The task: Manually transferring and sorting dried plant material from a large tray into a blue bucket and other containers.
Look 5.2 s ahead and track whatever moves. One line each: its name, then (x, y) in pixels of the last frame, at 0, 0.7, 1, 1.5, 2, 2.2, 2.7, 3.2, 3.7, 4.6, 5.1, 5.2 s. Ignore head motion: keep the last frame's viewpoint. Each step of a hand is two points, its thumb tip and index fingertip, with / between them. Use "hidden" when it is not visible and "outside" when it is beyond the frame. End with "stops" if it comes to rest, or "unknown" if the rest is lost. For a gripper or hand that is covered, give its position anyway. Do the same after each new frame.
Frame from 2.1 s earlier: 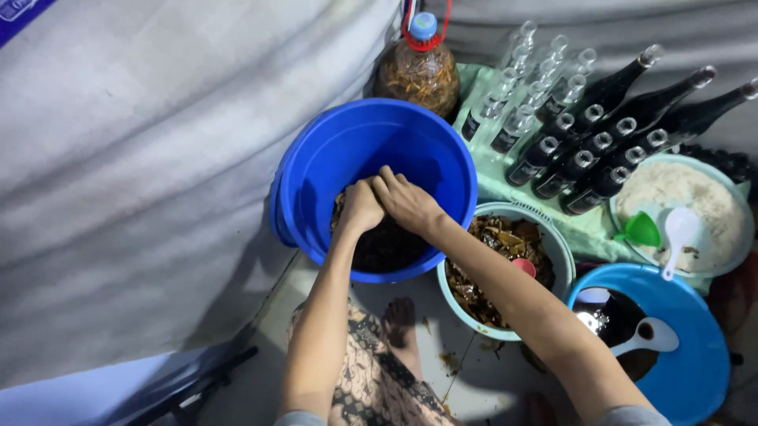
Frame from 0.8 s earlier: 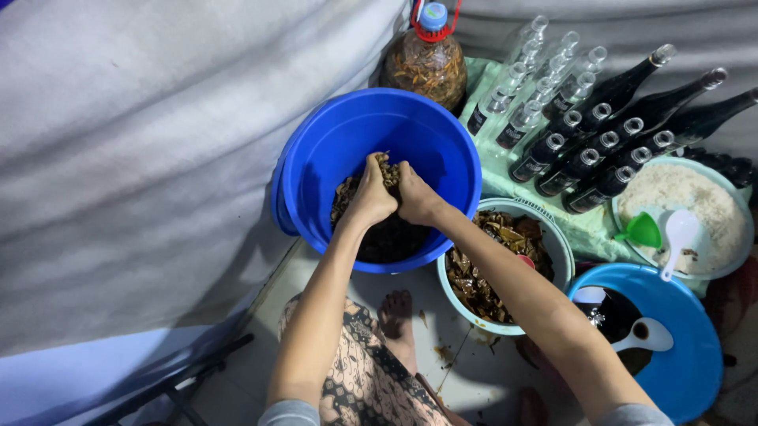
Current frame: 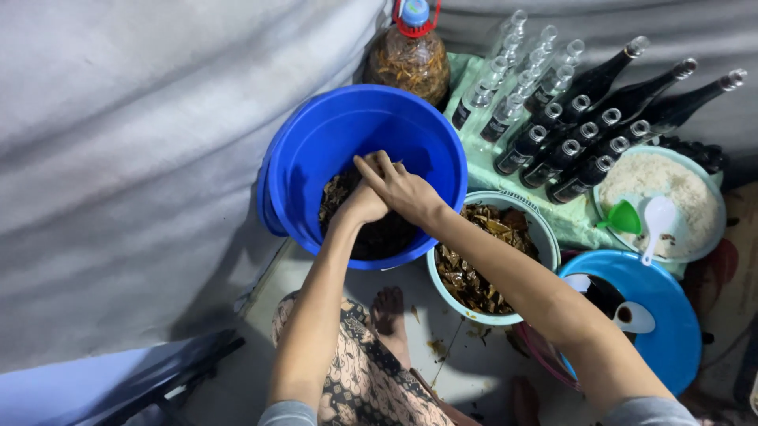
handful of dried brown leaves: (379, 167) (396, 191) (399, 189) (395, 174) (388, 165) (392, 171) (390, 183) (387, 186) (395, 168) (378, 156) (384, 165) (382, 164)
left hand: (389, 187)/(379, 158) (401, 201)/(400, 196) (391, 190)/(394, 189) (380, 193)/(383, 163) (382, 193)/(386, 149) (378, 191)/(388, 153) (385, 200)/(390, 186) (375, 181)/(383, 184) (389, 204)/(391, 158) (375, 183)/(378, 165) (381, 173)/(388, 169) (393, 173)/(397, 175)
right hand: (390, 172)/(359, 153) (413, 189)/(413, 193) (410, 192)/(415, 197) (405, 191)/(407, 185) (388, 185)/(399, 172) (389, 191)/(396, 162) (405, 184)/(399, 168) (402, 186)/(405, 190) (400, 191)/(402, 167) (389, 176)/(363, 143) (389, 161)/(392, 147) (393, 158)/(391, 148)

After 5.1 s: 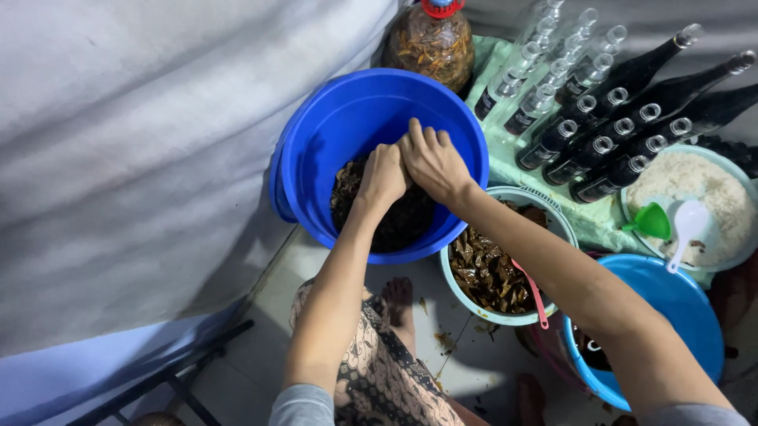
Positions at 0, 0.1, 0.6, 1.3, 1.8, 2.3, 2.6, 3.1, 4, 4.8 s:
handful of dried brown leaves: (403, 154) (402, 153) (408, 153) (412, 145) (430, 129) (406, 138) (376, 129) (358, 136) (374, 125) hidden
left hand: (400, 162)/(407, 158) (413, 163)/(416, 165) (398, 142)/(397, 160) (404, 162)/(410, 124) (429, 134)/(429, 123) (402, 137)/(400, 144) (378, 149)/(374, 120) (352, 132)/(356, 135) (368, 126)/(370, 106) (390, 111)/(395, 108)
right hand: (408, 150)/(413, 135) (413, 147)/(412, 136) (411, 163)/(422, 164) (420, 167)/(417, 141) (440, 141)/(434, 117) (428, 137)/(434, 141) (390, 140)/(380, 122) (374, 137)/(367, 125) (387, 124)/(386, 114) (427, 130)/(425, 123)

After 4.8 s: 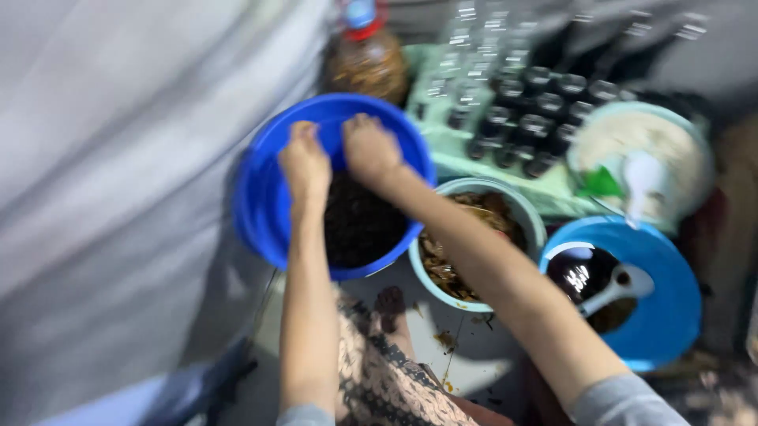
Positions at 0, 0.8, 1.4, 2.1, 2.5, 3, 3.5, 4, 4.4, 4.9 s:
left hand: (310, 133)/(315, 128) (602, 223)/(612, 197) outside outside outside outside outside outside outside outside
right hand: (356, 140)/(353, 133) (650, 252)/(652, 234) outside outside outside outside outside outside outside outside

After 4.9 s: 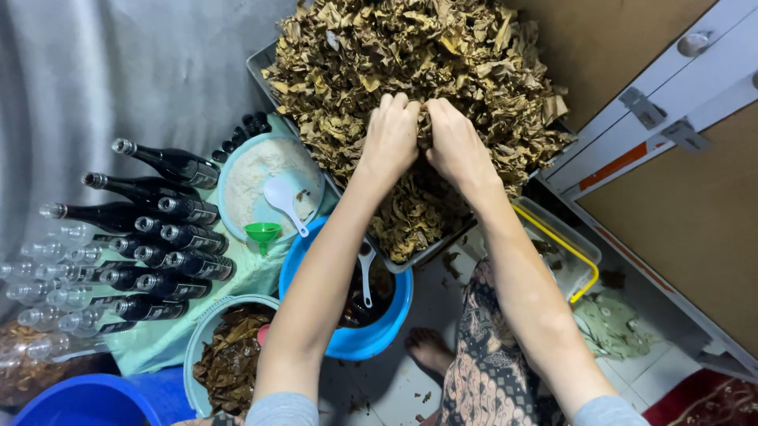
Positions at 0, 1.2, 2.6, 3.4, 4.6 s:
handful of dried brown leaves: (423, 127) (426, 131) (422, 135) (340, 185) outside
left hand: (402, 129)/(413, 111) (419, 166)/(426, 82) (405, 139)/(410, 118) (365, 219)/(360, 180) outside
right hand: (444, 145)/(426, 108) (449, 151)/(429, 107) (405, 170)/(411, 112) (352, 180)/(344, 172) outside

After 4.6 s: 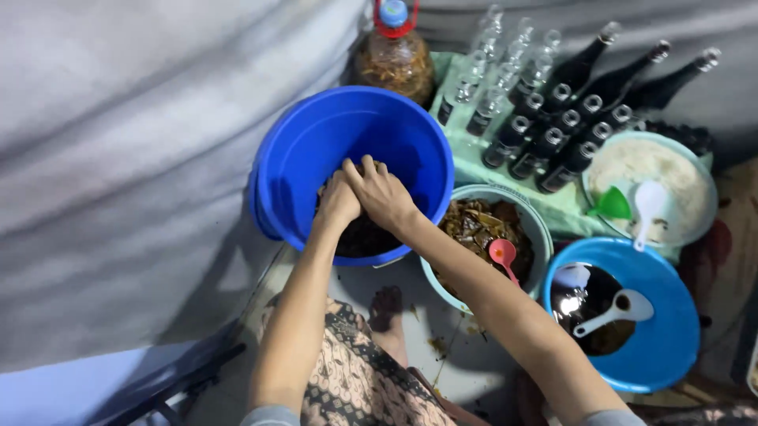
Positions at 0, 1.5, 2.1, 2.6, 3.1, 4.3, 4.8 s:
handful of dried brown leaves: (359, 175) (364, 170) (356, 182) (369, 185) (368, 190) (373, 183) (370, 161)
left hand: (361, 183)/(363, 184) (361, 191)/(363, 150) (357, 190)/(367, 178) (362, 202)/(375, 183) (360, 202)/(364, 190) (357, 184)/(361, 190) (364, 185)/(361, 148)
right hand: (367, 184)/(352, 161) (369, 192)/(369, 162) (384, 186)/(363, 164) (390, 183)/(384, 177) (384, 186)/(377, 181) (385, 182)/(394, 188) (375, 176)/(373, 160)

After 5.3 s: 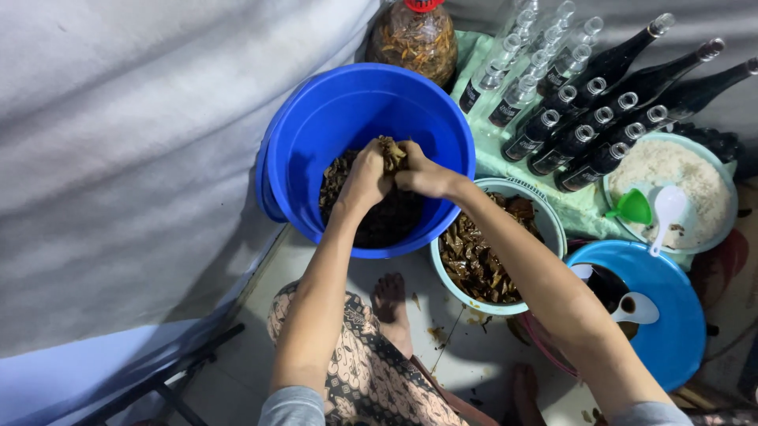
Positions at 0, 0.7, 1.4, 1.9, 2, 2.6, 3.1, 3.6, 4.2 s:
handful of dried brown leaves: (392, 155) (395, 179) (398, 154) (399, 169) (398, 167) (399, 169) (393, 174) (405, 190) (393, 153)
left hand: (397, 170)/(393, 146) (384, 188)/(386, 187) (394, 188)/(398, 132) (391, 182)/(402, 160) (389, 179)/(397, 155) (392, 187)/(401, 155) (389, 186)/(388, 177) (405, 190)/(402, 200) (396, 175)/(391, 136)
right hand: (393, 182)/(397, 149) (413, 184)/(413, 185) (415, 178)/(408, 149) (414, 184)/(415, 146) (413, 180)/(413, 146) (413, 178)/(411, 156) (397, 183)/(385, 160) (423, 193)/(424, 198) (411, 187)/(404, 158)

